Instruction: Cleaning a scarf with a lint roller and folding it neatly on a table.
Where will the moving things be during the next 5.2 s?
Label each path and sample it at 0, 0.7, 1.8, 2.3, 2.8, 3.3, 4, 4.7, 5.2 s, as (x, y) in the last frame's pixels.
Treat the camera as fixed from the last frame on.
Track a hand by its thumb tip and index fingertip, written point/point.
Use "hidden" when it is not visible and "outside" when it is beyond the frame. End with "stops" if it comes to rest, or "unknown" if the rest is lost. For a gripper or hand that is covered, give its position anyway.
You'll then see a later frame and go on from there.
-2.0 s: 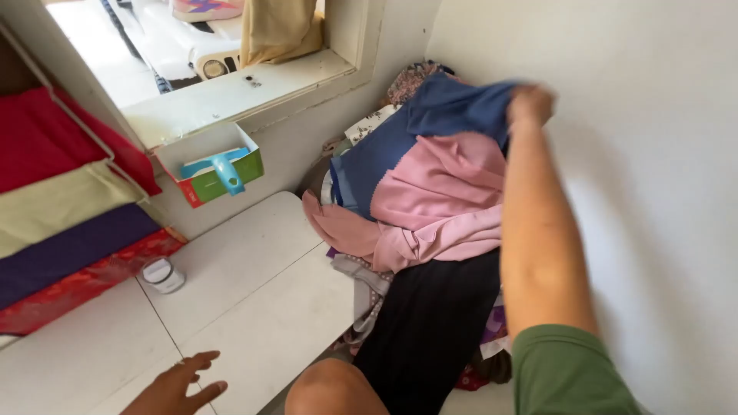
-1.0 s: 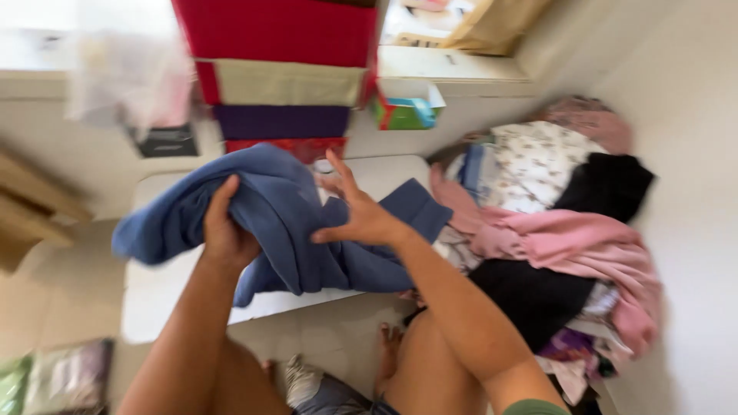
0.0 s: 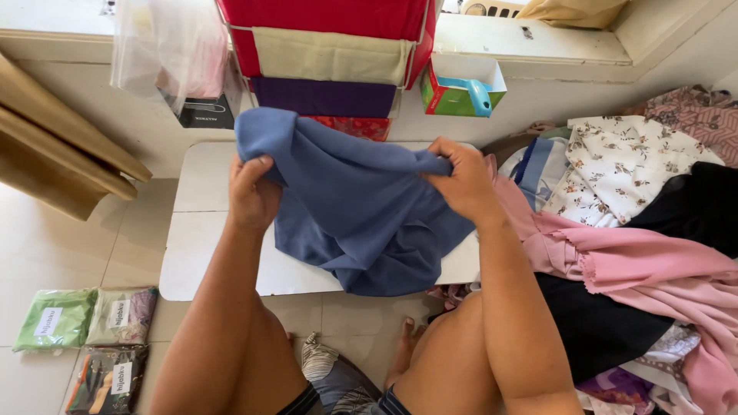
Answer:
blue scarf: (360, 205) (360, 245) (351, 244) (344, 226) (330, 215) (344, 245) (352, 243) (349, 255) (356, 233)
left hand: (267, 163)/(266, 144) (360, 200)/(359, 182) (317, 173)/(324, 187) (239, 151)/(250, 166) (166, 143)/(180, 165) (348, 206)/(337, 162) (327, 233)/(317, 225) (343, 242)/(347, 224) (324, 217)/(323, 209)
right hand: (417, 171)/(427, 171) (365, 213)/(360, 189) (348, 207)/(347, 199) (421, 175)/(420, 206) (438, 173)/(438, 168) (359, 208)/(368, 187) (391, 176)/(381, 166) (349, 243)/(357, 157) (402, 176)/(405, 165)

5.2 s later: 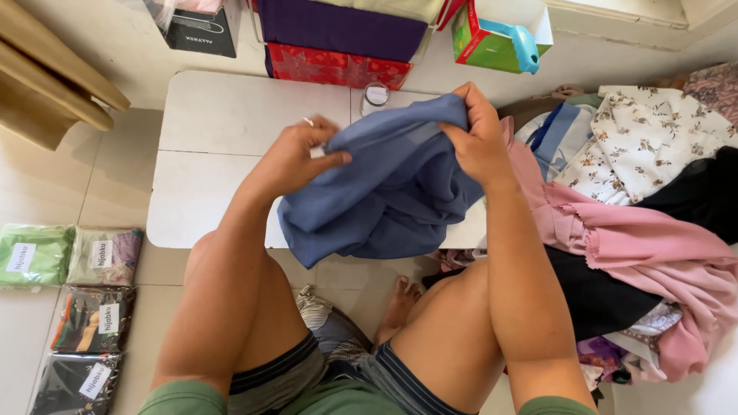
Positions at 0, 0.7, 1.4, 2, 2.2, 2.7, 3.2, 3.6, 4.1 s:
blue scarf: (381, 184) (374, 209) (404, 147) (366, 148) (346, 162) (383, 136) (369, 164) (357, 160) (362, 161)
left hand: (346, 164)/(344, 155) (357, 187)/(358, 187) (255, 117)/(271, 81) (295, 155)/(314, 136) (337, 168)/(354, 151) (235, 103)/(240, 96) (283, 107)/(280, 135) (302, 114)/(286, 138) (310, 118)/(302, 125)
right hand: (438, 123)/(445, 111) (372, 191)/(393, 114) (536, 83)/(554, 77) (454, 127)/(475, 141) (355, 187)/(370, 168) (534, 70)/(535, 73) (440, 145)/(437, 115) (408, 142)/(405, 115) (406, 144)/(401, 133)

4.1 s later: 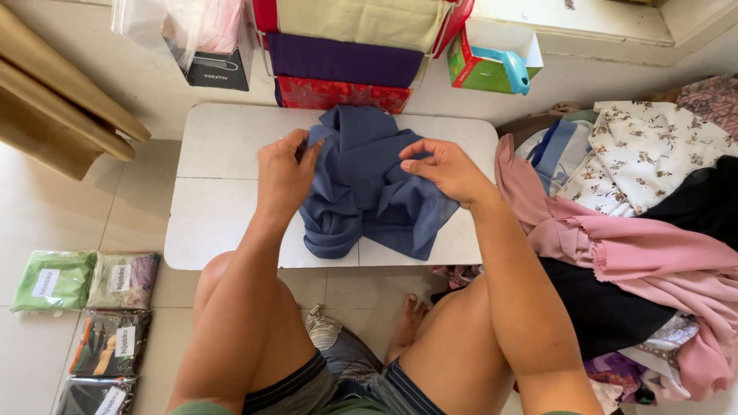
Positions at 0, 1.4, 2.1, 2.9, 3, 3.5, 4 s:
blue scarf: (369, 182) (367, 188) (364, 191) (331, 175) (319, 167) (310, 134) (324, 159)
left hand: (320, 144)/(313, 150) (354, 157)/(371, 169) (361, 162)/(370, 169) (181, 103)/(194, 114) (128, 99)/(138, 100) (51, 48)/(69, 46) (194, 88)/(203, 85)
right hand: (410, 166)/(406, 155) (377, 185)/(374, 156) (378, 166)/(390, 157) (401, 202)/(419, 191) (427, 183)/(448, 179) (585, 91)/(590, 101) (565, 186)/(564, 151)

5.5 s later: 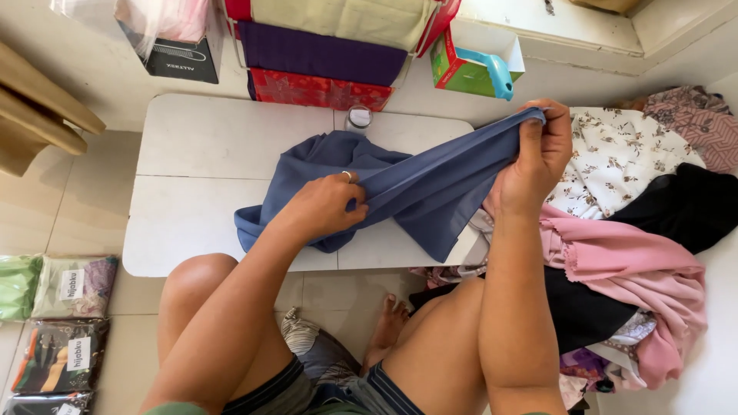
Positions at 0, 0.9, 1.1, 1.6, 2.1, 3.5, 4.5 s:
blue scarf: (386, 187) (419, 168) (411, 162) (396, 162) (381, 177) (338, 209) (361, 219)
left hand: (366, 210)/(359, 206) (266, 153)/(254, 141) (212, 123)/(211, 127) (182, 107)/(189, 95) (151, 120)/(162, 115) (312, 195)/(339, 186) (345, 196)/(335, 222)
right hand: (533, 110)/(532, 111) (661, 150)/(672, 127) (708, 180)/(724, 160) (683, 183)/(673, 169) (694, 223)/(699, 213) (341, 216)/(343, 197) (431, 161)/(455, 190)

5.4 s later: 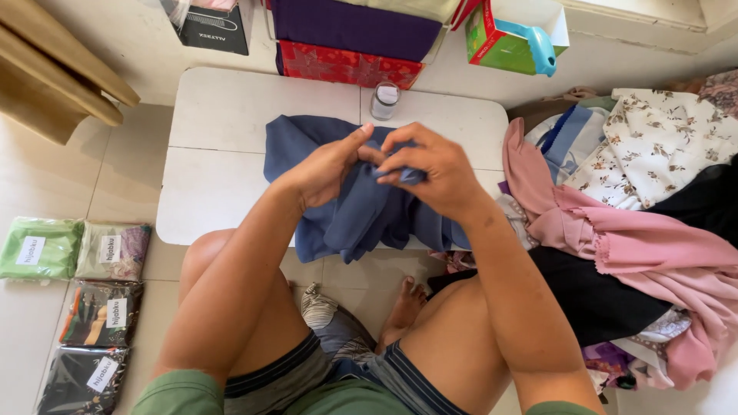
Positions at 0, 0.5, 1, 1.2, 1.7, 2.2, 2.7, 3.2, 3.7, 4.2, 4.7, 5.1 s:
left hand: (364, 127)/(382, 162) (350, 207)/(364, 176) (330, 166)/(318, 159) (335, 122)/(332, 128) (347, 129)/(343, 143) (345, 123)/(346, 132) (371, 142)/(375, 143) (385, 163)/(381, 159) (368, 134)/(362, 147) (366, 148)/(363, 164) (386, 183)/(378, 194) (394, 173)/(387, 181)
right hand: (377, 178)/(381, 171) (373, 217)/(376, 206) (407, 184)/(409, 182) (409, 180)/(412, 179) (403, 197)/(406, 193) (405, 190)/(406, 188) (385, 168)/(388, 158) (378, 162)/(387, 158) (378, 161)/(401, 119) (427, 185)/(417, 114) (402, 157)/(402, 129) (406, 168)/(403, 148)

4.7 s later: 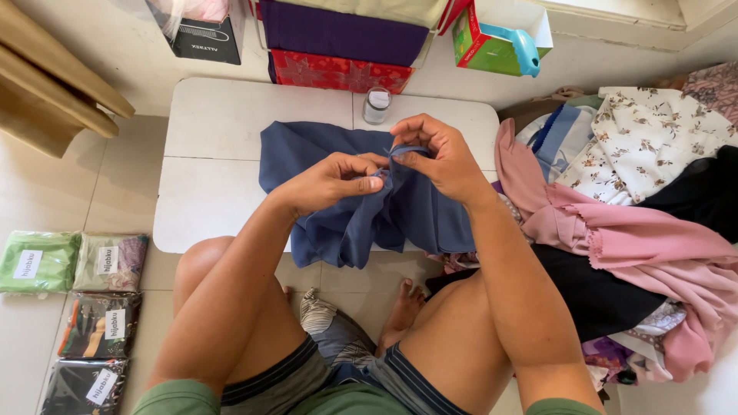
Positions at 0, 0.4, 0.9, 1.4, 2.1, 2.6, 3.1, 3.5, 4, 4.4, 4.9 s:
blue scarf: (367, 198) (366, 200) (326, 171) (338, 180) (371, 181) (352, 188) (346, 185) (350, 187) (352, 187) (339, 189) (284, 198)
left hand: (379, 185)/(372, 196) (387, 175)/(380, 183) (36, 85)/(61, 76) (213, 200)/(227, 206) (311, 138)/(311, 148) (371, 173)/(373, 175) (377, 171)/(381, 175) (369, 162)/(381, 176) (380, 198)/(381, 193) (313, 161)/(314, 164) (28, 153)/(50, 135)
right hand: (394, 158)/(393, 131) (399, 170)/(396, 149) (611, 110)/(622, 105) (522, 257)/(527, 249) (477, 196)/(477, 179) (378, 196)/(370, 161) (393, 191)/(380, 156) (391, 183)/(386, 149) (383, 185)/(381, 136) (390, 181)/(348, 174) (338, 218)/(364, 239)

